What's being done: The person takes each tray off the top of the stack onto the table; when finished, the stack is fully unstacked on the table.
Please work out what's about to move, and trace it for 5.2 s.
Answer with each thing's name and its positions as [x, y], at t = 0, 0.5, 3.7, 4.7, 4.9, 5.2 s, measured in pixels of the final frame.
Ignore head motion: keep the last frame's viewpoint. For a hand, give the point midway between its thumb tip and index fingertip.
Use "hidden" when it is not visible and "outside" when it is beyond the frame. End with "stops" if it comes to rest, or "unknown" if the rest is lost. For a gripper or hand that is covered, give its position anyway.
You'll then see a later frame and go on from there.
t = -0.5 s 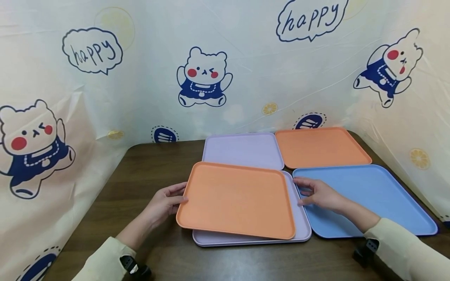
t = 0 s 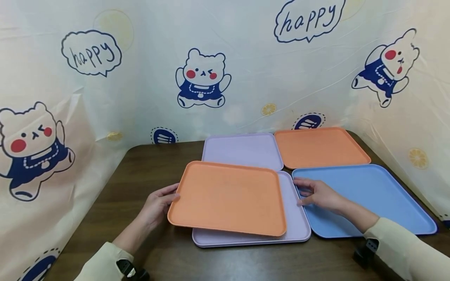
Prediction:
orange plastic tray: [230, 197] [211, 179] [161, 162] [164, 160] stops
left hand: [173, 189] [156, 179] [108, 177] [112, 178] stops

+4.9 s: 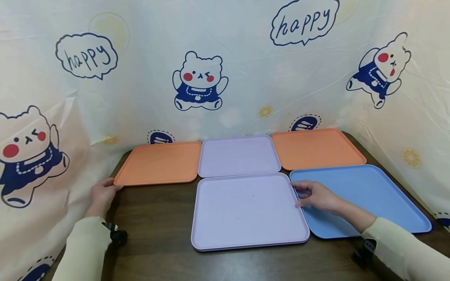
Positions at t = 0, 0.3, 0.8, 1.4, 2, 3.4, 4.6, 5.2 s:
lavender plastic tray: [248, 210] [248, 210] [248, 210] [248, 210] [248, 210] [248, 209] [245, 207] [240, 206]
left hand: [108, 182] [109, 182] [108, 183] [122, 175] [162, 182] [193, 205] [188, 199] [185, 196]

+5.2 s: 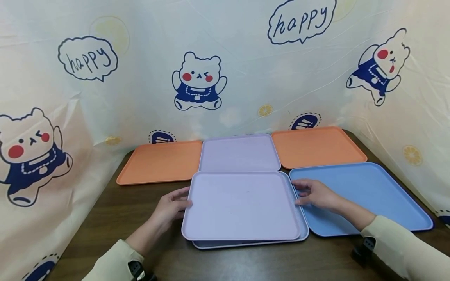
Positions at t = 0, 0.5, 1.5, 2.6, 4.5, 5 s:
lavender plastic tray: [239, 205] [227, 203] [167, 201] [139, 215] [145, 216] [145, 216]
left hand: [184, 195] [170, 193] [109, 199] [82, 212] unknown

